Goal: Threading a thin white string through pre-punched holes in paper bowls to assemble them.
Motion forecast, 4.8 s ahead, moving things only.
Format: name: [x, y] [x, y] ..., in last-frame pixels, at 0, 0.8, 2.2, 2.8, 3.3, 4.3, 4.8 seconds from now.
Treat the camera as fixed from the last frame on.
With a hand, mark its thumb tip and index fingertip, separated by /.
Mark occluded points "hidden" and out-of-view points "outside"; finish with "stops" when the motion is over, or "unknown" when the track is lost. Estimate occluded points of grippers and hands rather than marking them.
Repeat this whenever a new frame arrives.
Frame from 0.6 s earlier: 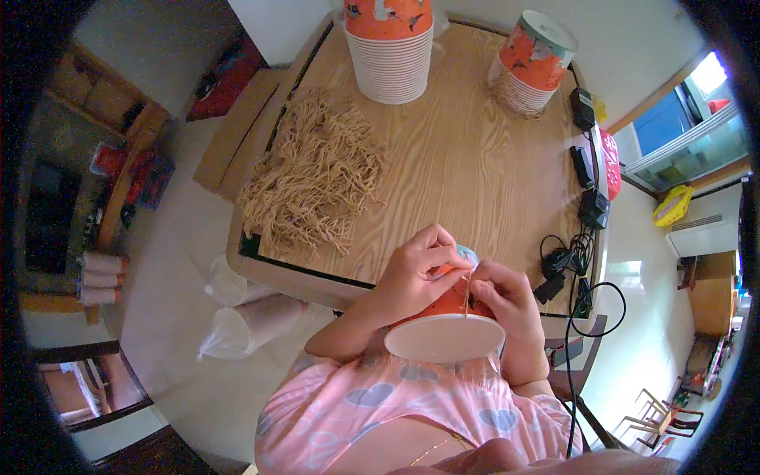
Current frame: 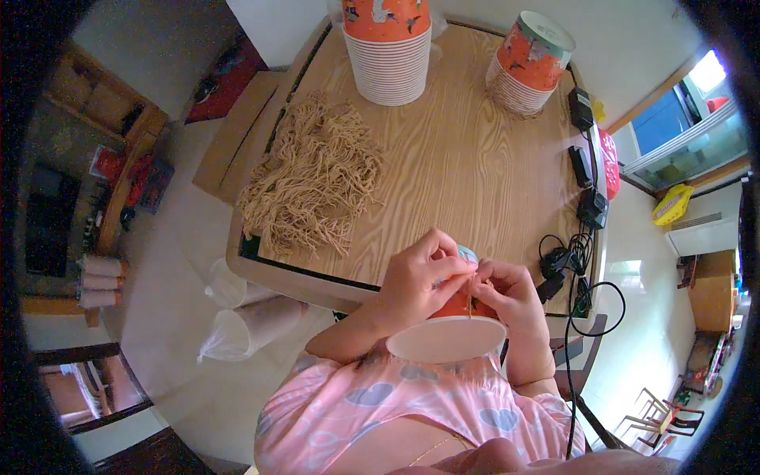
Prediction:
thin beige string: [470, 294] [473, 310] [466, 302] stops
left hand: [465, 276]/[470, 267] [462, 306]/[468, 298] [467, 288]/[469, 280] [460, 301]/[472, 283] [457, 305]/[461, 297] [459, 304]/[459, 294] [456, 298]/[454, 292]
right hand: [471, 289]/[473, 290] [476, 313]/[476, 308] [465, 316]/[470, 307] [475, 318]/[479, 311] [468, 316]/[471, 306] [466, 328]/[470, 307] [470, 327]/[472, 309]

